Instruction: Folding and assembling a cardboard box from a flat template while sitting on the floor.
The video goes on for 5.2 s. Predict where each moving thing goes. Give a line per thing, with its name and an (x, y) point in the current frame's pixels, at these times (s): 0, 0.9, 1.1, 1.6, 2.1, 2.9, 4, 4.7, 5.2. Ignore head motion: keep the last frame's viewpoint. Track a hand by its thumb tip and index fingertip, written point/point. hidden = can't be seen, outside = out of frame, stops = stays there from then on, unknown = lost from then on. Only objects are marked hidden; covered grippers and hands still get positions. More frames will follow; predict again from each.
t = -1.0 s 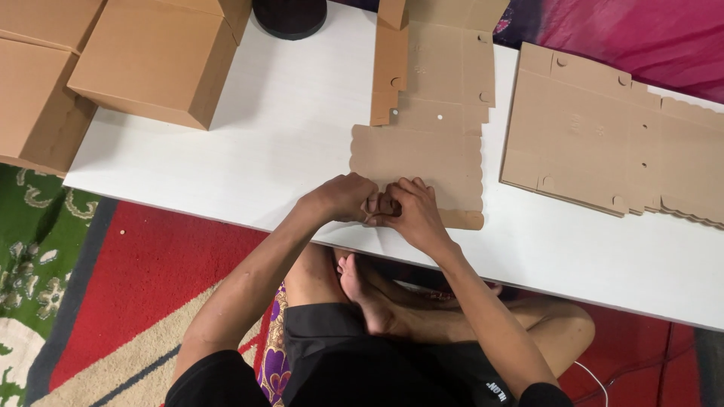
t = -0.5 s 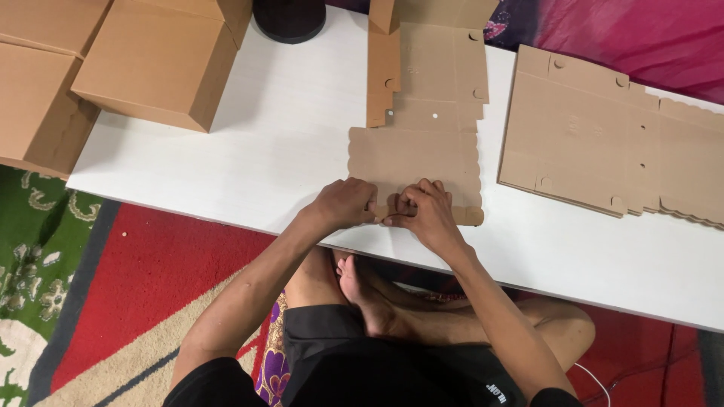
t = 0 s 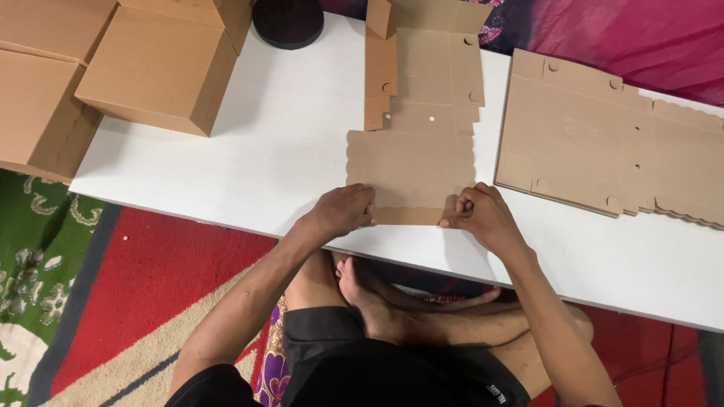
partly folded cardboard box template: (419, 113) (407, 120) (415, 125) (419, 131) (418, 128) stops
left hand: (371, 218)/(366, 214) (356, 228)/(349, 219) (354, 227)/(352, 219) (345, 229)/(348, 223) (342, 225)/(346, 223) (340, 227)/(344, 223) (349, 228)/(346, 221) stops
right hand: (440, 226)/(457, 217) (373, 227)/(385, 221) (373, 225)/(388, 221) (354, 226)/(366, 221) (397, 239)/(413, 228) (371, 238)/(380, 230) (413, 236)/(432, 226) (423, 236)/(438, 230) (355, 228)/(369, 218)

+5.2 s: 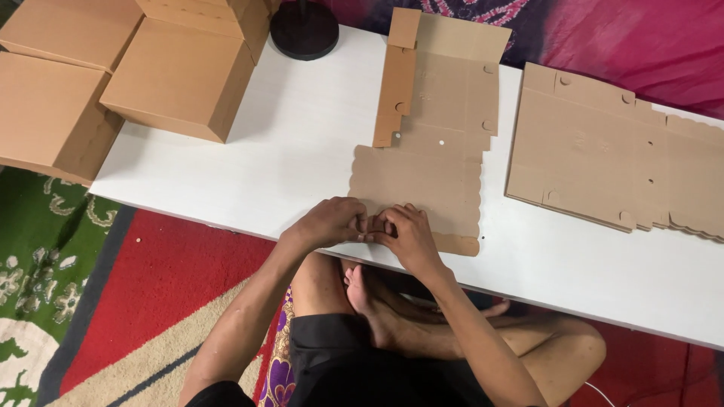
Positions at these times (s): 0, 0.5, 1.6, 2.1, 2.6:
right hand: (366, 236)/(380, 227) (380, 241)/(394, 234) (410, 244)/(417, 238) (362, 235)/(376, 232) (381, 241)/(395, 235)

